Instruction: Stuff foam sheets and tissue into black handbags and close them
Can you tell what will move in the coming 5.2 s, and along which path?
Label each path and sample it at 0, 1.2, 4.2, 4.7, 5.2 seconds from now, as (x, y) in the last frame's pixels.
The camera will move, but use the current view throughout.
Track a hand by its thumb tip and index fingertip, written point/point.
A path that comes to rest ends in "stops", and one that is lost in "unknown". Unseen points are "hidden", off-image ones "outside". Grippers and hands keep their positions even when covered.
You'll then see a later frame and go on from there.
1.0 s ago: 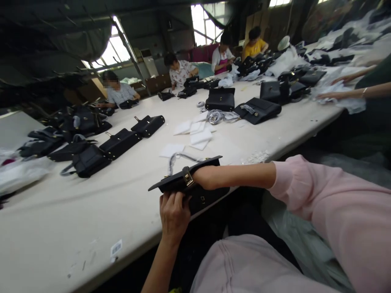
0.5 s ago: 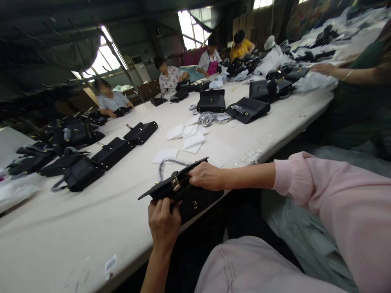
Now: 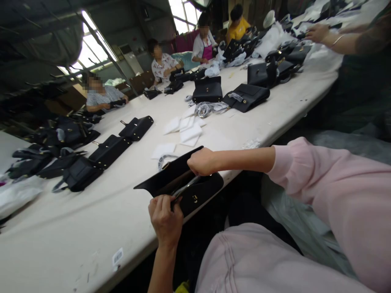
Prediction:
black handbag with gold clasp: (186, 186) (181, 188) hidden hidden (259, 84)
black handbag with gold clasp: (137, 129) (137, 129) (137, 129) (136, 126) (123, 130)
left hand: (176, 197)/(175, 201) (198, 171)/(201, 161) unknown

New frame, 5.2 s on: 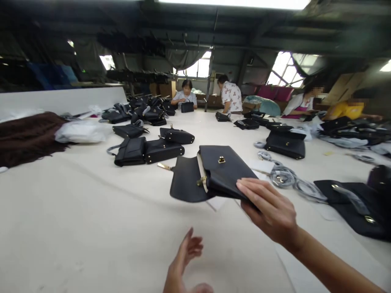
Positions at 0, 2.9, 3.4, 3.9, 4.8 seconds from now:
black handbag with gold clasp: (220, 172) hidden hidden hidden outside
white foam sheet: (257, 196) (257, 196) (251, 193) (320, 199) outside
right hand: (243, 199)/(237, 186) (292, 262)/(283, 253) (250, 202)/(254, 194) (350, 219)/(325, 205) outside

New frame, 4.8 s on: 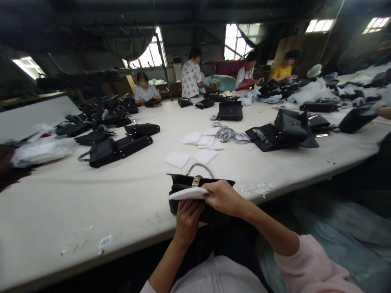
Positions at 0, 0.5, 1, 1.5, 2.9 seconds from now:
black handbag with gold clasp: (202, 203) (203, 201) (204, 203) (194, 200) (203, 214)
white foam sheet: (189, 194) (183, 198) (178, 191) hidden (198, 201)
left hand: (198, 207)/(206, 203) (186, 203)/(191, 204) (187, 202)/(190, 201) (185, 202)/(188, 202) (177, 201)/(182, 202)
right hand: (205, 194)/(203, 196) (200, 198)/(198, 199) (186, 192)/(178, 182) unknown

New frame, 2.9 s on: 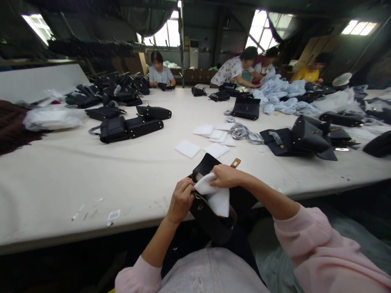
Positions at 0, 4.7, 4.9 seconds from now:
black handbag with gold clasp: (217, 208) (206, 175) (206, 176)
left hand: (191, 190)/(196, 192) (199, 167)/(200, 159) (199, 171)/(202, 168)
right hand: (213, 184)/(215, 183) (206, 175)/(203, 168) (215, 177)/(214, 167)

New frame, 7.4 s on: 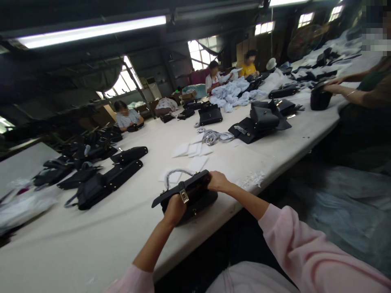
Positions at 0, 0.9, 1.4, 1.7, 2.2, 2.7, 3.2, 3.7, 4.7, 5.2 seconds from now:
black handbag with gold clasp: (188, 198) (186, 197) (188, 200) (187, 198) (192, 205) (190, 203) (191, 203) (211, 217) (234, 192) (236, 130)
right hand: (206, 186)/(205, 181) (206, 191)/(203, 188) (206, 189)/(205, 185) (207, 187)/(205, 184) (212, 190)/(211, 187) (211, 201)/(206, 176) (207, 200)/(209, 177) (220, 198)/(221, 194) (242, 169)/(239, 165) (227, 118)/(231, 117)

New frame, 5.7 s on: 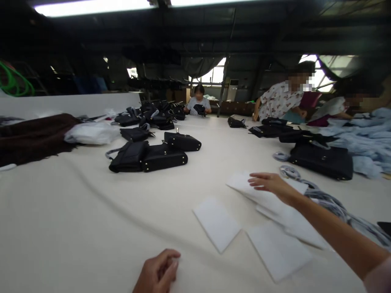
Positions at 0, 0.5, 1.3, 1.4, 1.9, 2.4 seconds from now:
black handbag with gold clasp: (165, 158) (160, 159) outside hidden hidden hidden
left hand: (178, 250)/(180, 251) (159, 219)/(171, 225) (140, 263)/(143, 255) outside/(131, 278) unknown
right hand: (256, 179)/(254, 176) (177, 151)/(182, 154) unknown

